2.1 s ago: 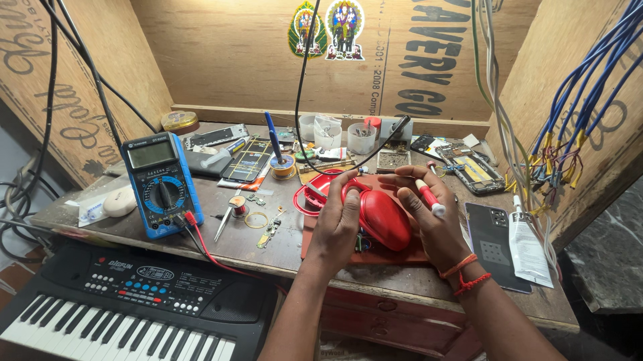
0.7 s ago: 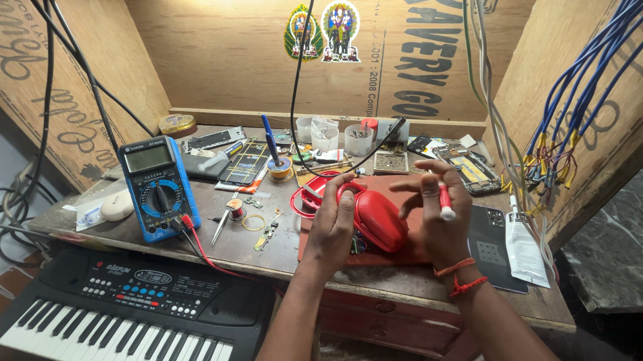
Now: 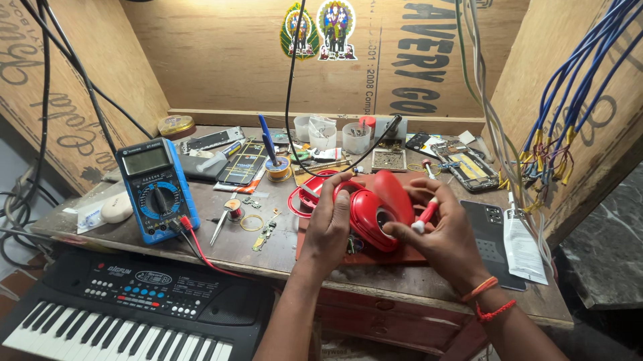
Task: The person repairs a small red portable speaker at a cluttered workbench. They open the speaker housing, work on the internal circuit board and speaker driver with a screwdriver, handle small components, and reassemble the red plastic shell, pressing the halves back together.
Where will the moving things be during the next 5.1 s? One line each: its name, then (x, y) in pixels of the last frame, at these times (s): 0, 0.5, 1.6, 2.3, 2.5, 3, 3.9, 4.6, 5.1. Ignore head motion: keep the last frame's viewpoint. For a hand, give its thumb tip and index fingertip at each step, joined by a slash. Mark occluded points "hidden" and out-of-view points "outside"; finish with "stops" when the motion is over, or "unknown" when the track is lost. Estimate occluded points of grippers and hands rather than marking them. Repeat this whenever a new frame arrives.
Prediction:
red screwdriver with white cap: (429, 212) (452, 208) (444, 217) (442, 214) (434, 219) (435, 223) (456, 234) (429, 183) (450, 227)
red speaker front grille cover: (395, 198) (431, 186) (407, 207) (405, 200) stops
red speaker body with driver and circuit board: (371, 219) (372, 219) (363, 215) (362, 214) (361, 213) (361, 214) (359, 218) (337, 199) (360, 220)
left hand: (344, 192)/(350, 175) (338, 192)/(350, 176) (325, 188)/(338, 172) (323, 188)/(336, 173) (323, 187)/(335, 173) (322, 187)/(334, 174) (321, 192)/(336, 175) stops
right hand: (387, 228)/(411, 185) (407, 214)/(440, 174) (418, 206)/(430, 192) (424, 217)/(429, 199) (415, 222)/(420, 209) (415, 222)/(417, 214) (434, 209)/(426, 206) (414, 183)/(409, 184) (417, 214)/(427, 210)

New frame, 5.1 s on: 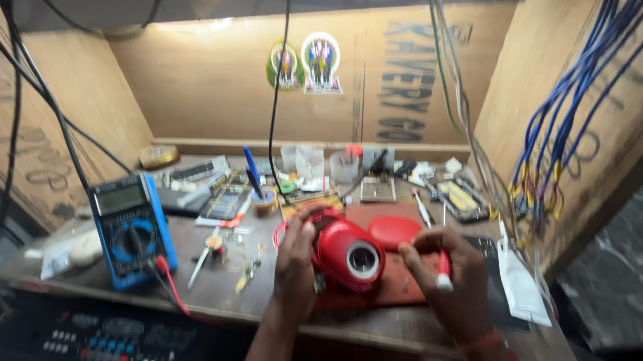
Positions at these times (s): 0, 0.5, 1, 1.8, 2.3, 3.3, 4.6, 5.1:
red screwdriver with white cap: (444, 263) (446, 259) (440, 248) (411, 248) (412, 249) (422, 255) (423, 259) (406, 279)
right hand: (410, 249)/(420, 245) (425, 246)/(412, 246) (415, 242)/(412, 242) (399, 252)/(389, 247) (398, 253)/(389, 249) (401, 250)/(401, 248) (401, 259)/(404, 265) (400, 275)/(389, 271)

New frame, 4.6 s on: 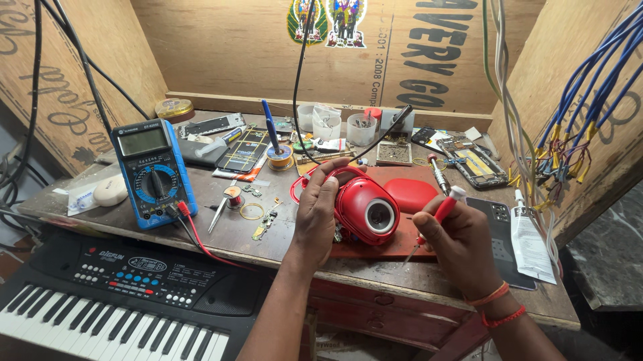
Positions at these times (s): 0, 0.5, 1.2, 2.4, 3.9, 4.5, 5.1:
red screwdriver with white cap: (437, 219) (420, 234) (408, 206) (424, 191) (477, 213) (423, 177) (422, 180)
right hand: (415, 217)/(417, 224) (415, 230)/(404, 227) (419, 208)/(414, 202) (442, 197)/(440, 190) (443, 191)/(446, 190) (424, 218)/(420, 186) (414, 211)/(424, 178)

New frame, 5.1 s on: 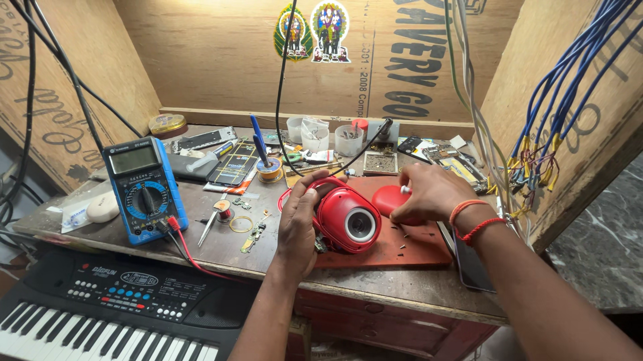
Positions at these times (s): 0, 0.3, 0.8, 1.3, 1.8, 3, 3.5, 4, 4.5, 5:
red screwdriver with white cap: (407, 189) (422, 180) (445, 178) (395, 218) (389, 220) (397, 211) (397, 209) (394, 203) (393, 204) (384, 198)
red speaker front grille cover: (398, 203) (426, 167) (438, 180) (365, 217) (358, 217) (350, 217) stops
red speaker body with driver and circuit board: (349, 218) (348, 218) (348, 219) (343, 217) (338, 217) stops
left hand: (313, 190)/(327, 173) (313, 189)/(327, 173) (312, 190)/(328, 173) (317, 193)/(332, 173) (321, 190)/(337, 172) (338, 215)/(330, 171) (339, 214)/(333, 171) (339, 219)/(334, 173) (344, 208)/(332, 175) (342, 206)/(336, 179)
right hand: (399, 220)/(409, 187) (443, 162)/(413, 163) (482, 182)/(405, 166) (364, 246)/(370, 193) (358, 249)/(366, 194) (369, 226)/(362, 210) (372, 228)/(365, 216) (369, 216)/(372, 215) (368, 216)/(365, 211) (358, 213)/(369, 212)

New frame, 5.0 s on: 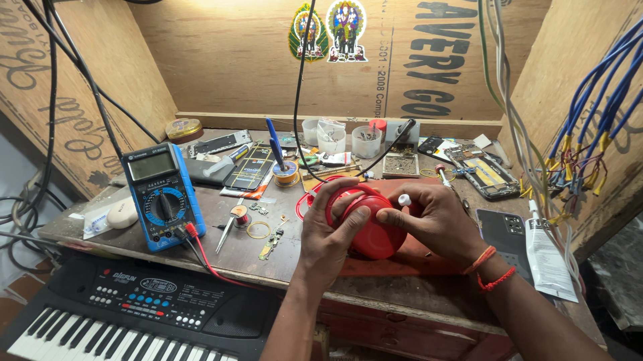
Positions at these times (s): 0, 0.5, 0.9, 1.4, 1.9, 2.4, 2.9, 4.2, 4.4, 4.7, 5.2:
red screwdriver with white cap: (408, 202) (406, 204) (405, 216) (408, 216) (427, 204) (445, 187) (437, 192) (437, 189) (436, 191) (416, 212) (407, 217)
red speaker front grille cover: (374, 227) (371, 222) (369, 219) (378, 213) (384, 187) hidden hidden hidden hidden hidden hidden
red speaker body with driver and circuit board: (362, 218) (360, 214) (356, 217) (368, 223) (383, 201) (395, 205) (394, 210) (409, 188) (410, 190) (390, 225) (384, 235)
small red button strip: hidden hidden hidden hidden (362, 237) (362, 237) (362, 237) (362, 237) (360, 235) (293, 205) (305, 205)
left hand: (365, 211)/(356, 183) (357, 203)/(349, 178) (334, 196)/(345, 177) (335, 195)/(345, 174) (351, 197)/(346, 170) (363, 203)/(352, 172) (363, 207)/(361, 189) (353, 229)/(354, 216) (353, 236)/(349, 230) (293, 208)/(284, 209) (299, 204)/(302, 203)
right hand: (380, 217)/(392, 216) (375, 232)/(377, 191) (376, 260)/(384, 194) (388, 249)/(392, 203) (407, 208)/(399, 188) (423, 186)/(421, 191) (419, 202)/(409, 194) (400, 220)/(410, 173) (400, 222)/(408, 183) (395, 254)/(388, 214) (393, 263)/(391, 203)

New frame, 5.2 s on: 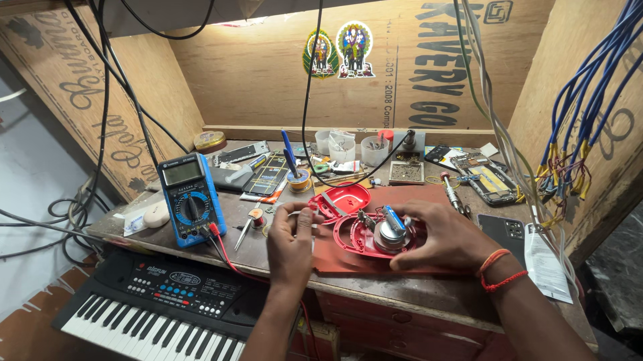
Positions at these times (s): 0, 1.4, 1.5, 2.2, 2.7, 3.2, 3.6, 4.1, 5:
red screwdriver with white cap: (409, 221) (437, 208) (439, 208) (480, 193) (486, 194) (477, 196) (394, 196) (365, 195) (366, 195)
red speaker back shell: (342, 202) (347, 201) (340, 199) (361, 258) (391, 226) (361, 192) (357, 192) (354, 184) (356, 182)
small red button strip: (312, 208) (397, 202) (397, 202) (445, 178) (448, 179) (439, 180) (360, 210) (334, 189) (334, 193)
left hand: (309, 208)/(311, 206) (322, 202)/(321, 214) (318, 200)/(321, 208) (361, 279)/(354, 276) (374, 235)/(369, 239) (316, 190)/(324, 196) (320, 192)/(331, 195) (323, 191)/(336, 191) (333, 195)/(340, 194)
right hand: (394, 263)/(394, 207) (407, 215)/(411, 206) (407, 216)/(410, 205) (466, 179)/(464, 180) (464, 181)/(465, 187) (454, 191)/(458, 192) (368, 222)/(376, 210) (345, 215)/(347, 197) (343, 216)/(335, 186)

